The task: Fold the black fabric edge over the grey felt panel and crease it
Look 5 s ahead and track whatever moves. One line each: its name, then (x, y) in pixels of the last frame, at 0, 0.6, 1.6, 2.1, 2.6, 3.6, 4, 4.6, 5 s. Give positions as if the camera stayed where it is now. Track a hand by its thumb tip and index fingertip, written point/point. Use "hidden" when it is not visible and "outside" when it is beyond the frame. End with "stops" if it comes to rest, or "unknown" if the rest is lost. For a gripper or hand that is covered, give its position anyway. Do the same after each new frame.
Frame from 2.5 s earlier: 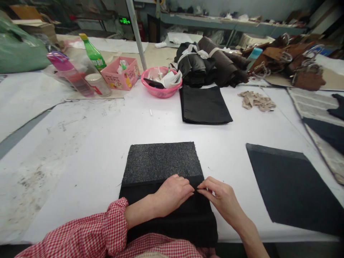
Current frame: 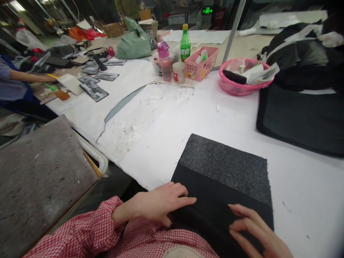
black fabric sheet: (220, 201) (210, 208) (209, 205) (214, 209) (220, 214) (214, 205) stops
left hand: (174, 224)/(199, 199) (192, 179)/(193, 172) (181, 168)/(175, 156) (195, 175)/(190, 173) (195, 175)/(192, 173) (184, 167)/(184, 168) (180, 168)/(184, 167) stops

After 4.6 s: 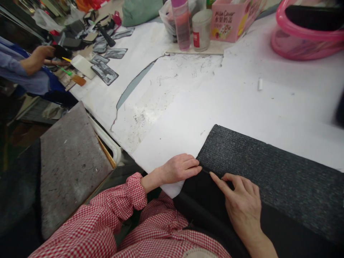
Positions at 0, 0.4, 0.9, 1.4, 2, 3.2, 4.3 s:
black fabric sheet: (239, 221) (239, 220) (239, 221) (239, 221) (239, 223) (241, 225) (246, 233)
left hand: (197, 170)/(201, 169) (197, 170)/(201, 169) (197, 170)/(201, 169) (197, 171)/(204, 170) (197, 175)/(204, 172) (199, 175)/(208, 172) (207, 180)/(219, 178)
right hand: (227, 184)/(213, 173) (227, 184)/(212, 172) (226, 184)/(212, 172) (226, 184)/(212, 173) (227, 184)/(212, 173) (236, 191)/(223, 180) (251, 200)/(236, 187)

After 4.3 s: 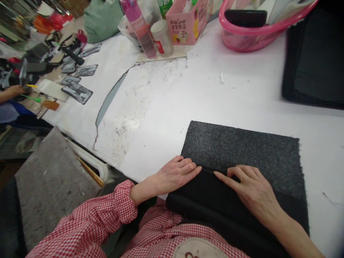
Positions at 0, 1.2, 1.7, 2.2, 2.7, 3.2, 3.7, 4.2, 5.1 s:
black fabric sheet: (228, 211) (234, 212) (240, 213) (240, 214) (242, 216) (246, 219) stops
left hand: (191, 173)/(201, 168) (210, 180)/(223, 174) (217, 183)/(230, 177) (224, 185)/(239, 180) (227, 186)/(244, 182) (240, 190)/(256, 186) (249, 194)/(266, 190) (259, 198)/(276, 194) (266, 201)/(286, 198)
right hand: (231, 181)/(216, 173) (244, 186)/(229, 176) (256, 188)/(241, 181) (266, 192)/(251, 184) (271, 195)/(255, 185) (289, 201)/(270, 190) (295, 204)/(276, 192) (304, 207)/(284, 195) (320, 211)/(299, 202)

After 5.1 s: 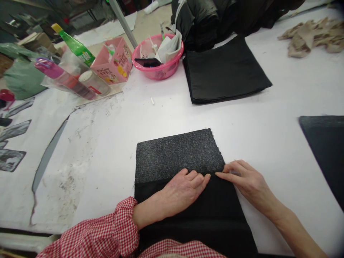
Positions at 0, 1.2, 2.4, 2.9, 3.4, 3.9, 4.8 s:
black fabric sheet: (188, 212) (191, 212) (191, 213) (191, 214) (192, 215) (188, 212) (183, 220)
left hand: (200, 186)/(210, 176) (207, 185)/(217, 176) (210, 185)/(220, 175) (214, 184)/(223, 174) (215, 185)/(222, 174) (152, 192)/(163, 183) (164, 196)/(166, 183)
right hand: (229, 175)/(217, 175) (232, 176)/(222, 174) (234, 176)/(225, 173) (236, 180)/(225, 174) (241, 182)/(225, 173) (241, 181)/(225, 172) (219, 196)/(219, 186)

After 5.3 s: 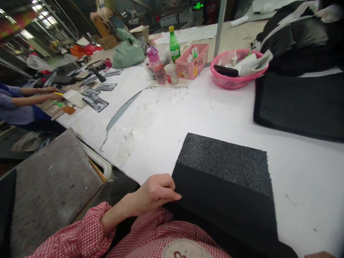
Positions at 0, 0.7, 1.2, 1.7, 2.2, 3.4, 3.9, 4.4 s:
black fabric sheet: (215, 233) (191, 223) (190, 222) (188, 224) hidden hidden hidden hidden
black fabric sheet: (223, 197) (223, 197) (223, 197) (223, 197) (212, 198) (212, 197) (213, 204) (218, 207)
left hand: (177, 197)/(181, 199) (179, 211)/(177, 212) (191, 228)/(191, 200) (178, 222)/(196, 198) (183, 196)/(189, 179) (185, 173)/(184, 160) (190, 170)/(186, 171) (190, 171)/(186, 170)

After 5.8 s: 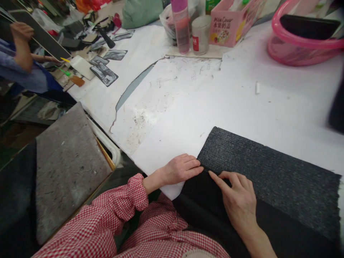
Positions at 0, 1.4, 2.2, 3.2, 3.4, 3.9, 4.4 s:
black fabric sheet: (236, 221) (236, 223) (245, 228) (245, 235) (245, 235) (248, 234) (250, 235)
left hand: (198, 171)/(203, 170) (194, 168)/(199, 167) (192, 169)/(198, 165) (202, 178)/(211, 173) (205, 179)/(214, 174) (205, 179)/(218, 175) (213, 184)/(227, 181)
right hand: (222, 181)/(211, 172) (220, 181)/(208, 170) (219, 181)/(209, 171) (230, 189)/(220, 179) (231, 188)/(221, 179) (245, 196)/(233, 185) (252, 201)/(240, 189)

